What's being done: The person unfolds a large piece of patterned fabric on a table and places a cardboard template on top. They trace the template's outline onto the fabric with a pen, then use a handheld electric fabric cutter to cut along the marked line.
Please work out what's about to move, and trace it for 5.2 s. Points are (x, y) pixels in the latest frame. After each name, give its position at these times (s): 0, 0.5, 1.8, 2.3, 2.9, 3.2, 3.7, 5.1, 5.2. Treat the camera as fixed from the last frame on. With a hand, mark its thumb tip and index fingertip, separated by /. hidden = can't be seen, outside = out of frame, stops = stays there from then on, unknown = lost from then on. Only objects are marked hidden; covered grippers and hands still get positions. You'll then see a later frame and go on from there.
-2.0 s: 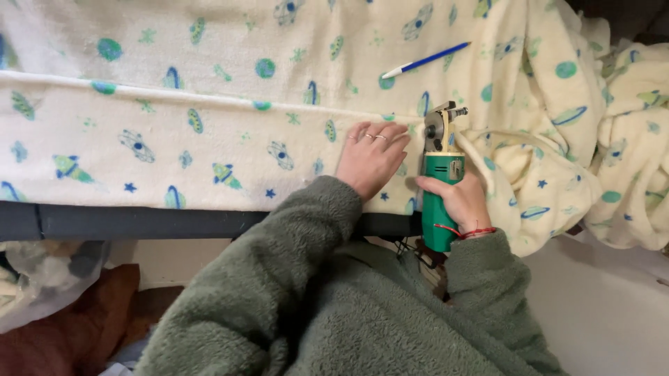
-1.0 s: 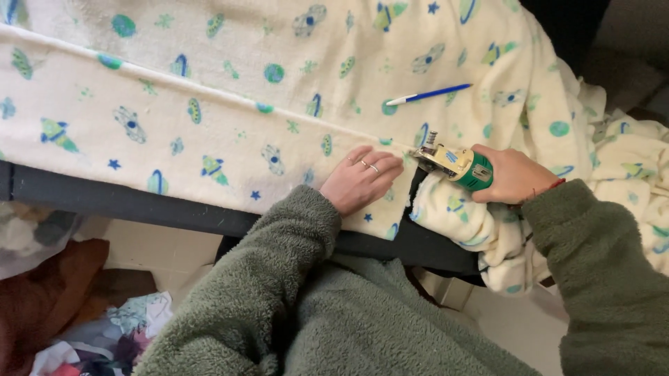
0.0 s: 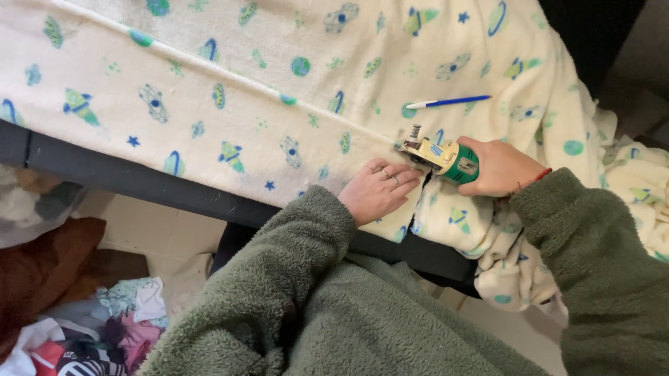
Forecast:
green electric fabric cutter: (454, 162) (434, 151) (399, 121) (384, 107) (361, 93) (351, 87) (331, 76) (301, 59) (298, 56)
left hand: (403, 200)/(416, 177) (403, 198)/(416, 177) (320, 150)/(330, 139) (309, 138)/(317, 122) (306, 136)/(314, 119) (306, 133)/(313, 117) (305, 131)/(310, 116) (203, 98)/(195, 83) (203, 97)/(195, 83)
right hand: (461, 193)/(457, 146) (446, 182)/(439, 135) (406, 152)/(401, 112) (391, 138)/(382, 99) (368, 125)/(363, 88) (357, 119)/(351, 80) (338, 109)/(332, 70) (306, 91)/(302, 51) (303, 91)/(301, 50)

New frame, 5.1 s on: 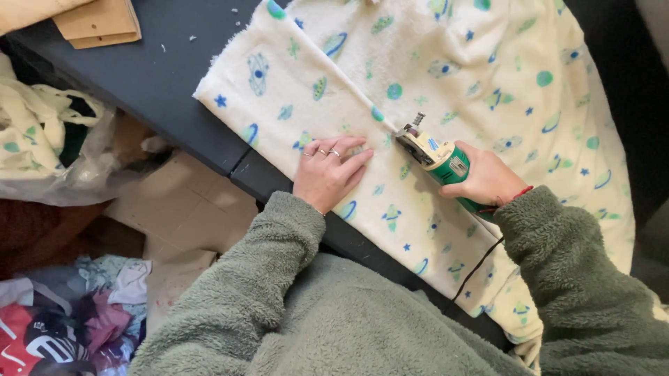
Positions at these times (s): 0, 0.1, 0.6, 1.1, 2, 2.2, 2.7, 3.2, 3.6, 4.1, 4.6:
green electric fabric cutter: (445, 164) (443, 161) (428, 141) (410, 124) (402, 96) (396, 74) (379, 69) (369, 72) (370, 96) (346, 98) (319, 75)
left hand: (361, 162)/(368, 152) (361, 162)/(368, 152) (359, 161)/(366, 151) (356, 161)/(363, 149) (315, 127)/(318, 109) (309, 129)/(319, 108) (310, 130)/(323, 111) (289, 115)/(287, 104) (289, 113)/(232, 61) (291, 114)/(229, 59) (292, 113)/(242, 56)
right hand: (442, 193)/(444, 155) (440, 191)/(443, 153) (424, 173)/(427, 135) (406, 156)/(410, 114) (409, 128)/(401, 87) (413, 105)/(392, 62) (399, 94)/(377, 58) (384, 104)/(372, 69) (380, 127)/(367, 82) (344, 131)/(349, 90) (315, 108)/(327, 73)

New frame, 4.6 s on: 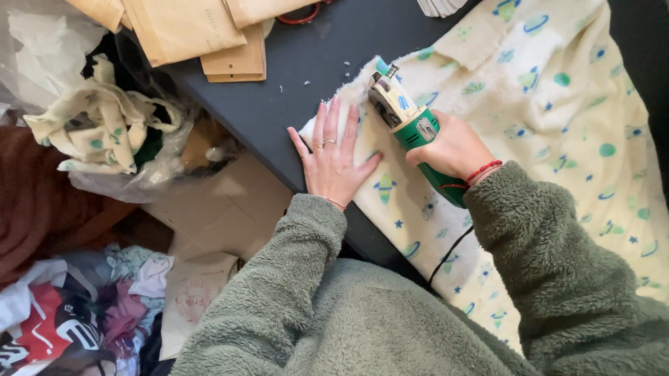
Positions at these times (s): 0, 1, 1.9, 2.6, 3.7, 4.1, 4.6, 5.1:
green electric fabric cutter: (416, 128) (440, 125) outside (522, 370) (526, 355) (525, 351) (512, 329) (499, 313)
left hand: (380, 157)/(353, 105) (382, 156)/(352, 105) (453, 350)/(475, 345) (473, 366)/(501, 355) (470, 353)/(499, 348) (472, 353)/(498, 348) (472, 352)/(497, 345) (469, 346)/(486, 338)
right hand: (411, 159)/(420, 127) (421, 156)/(432, 115) outside outside/(532, 354) outside/(531, 341) outside/(525, 337) (515, 358)/(519, 314) (500, 342)/(502, 298)

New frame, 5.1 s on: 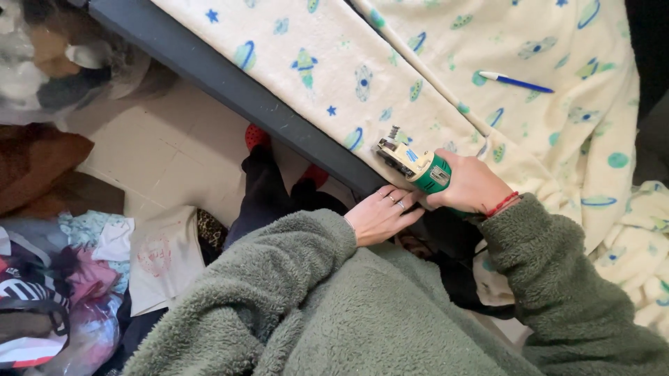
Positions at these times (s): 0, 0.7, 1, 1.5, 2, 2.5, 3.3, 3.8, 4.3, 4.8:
green electric fabric cutter: (428, 172) (410, 148) (397, 148) (432, 163) (463, 173) (109, 58) outside outside outside outside
small patterned fabric scrap: hidden (407, 195) (409, 201) (273, 174) outside hidden hidden hidden hidden hidden
left hand: (401, 220)/(419, 207) (395, 229)/(416, 217) (392, 232)/(416, 223) (241, 195)/(248, 183) outside outside outside outside stops
right hand: (429, 202)/(432, 156) (423, 176)/(410, 132) (412, 169)/(399, 137) (417, 182)/(421, 149) (416, 199)/(414, 189) (70, 70)/(120, 57) outside outside outside outside

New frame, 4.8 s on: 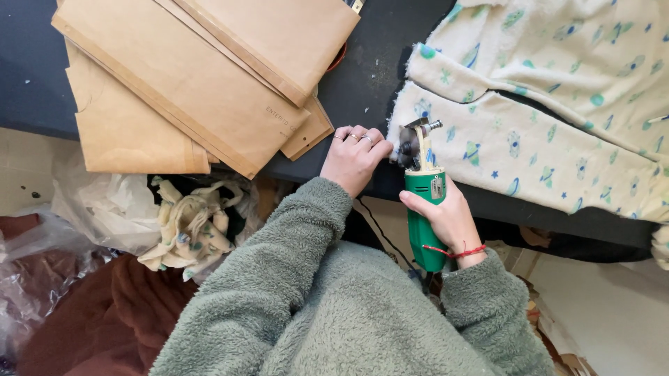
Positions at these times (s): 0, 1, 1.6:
green electric fabric cutter: (424, 189) (428, 213) (425, 206)
left hand: (379, 150)/(385, 148) (375, 142)/(384, 137) (419, 116)/(430, 114)
right hand: (405, 196)/(419, 181) (409, 222)/(422, 204) (411, 205)/(414, 204)

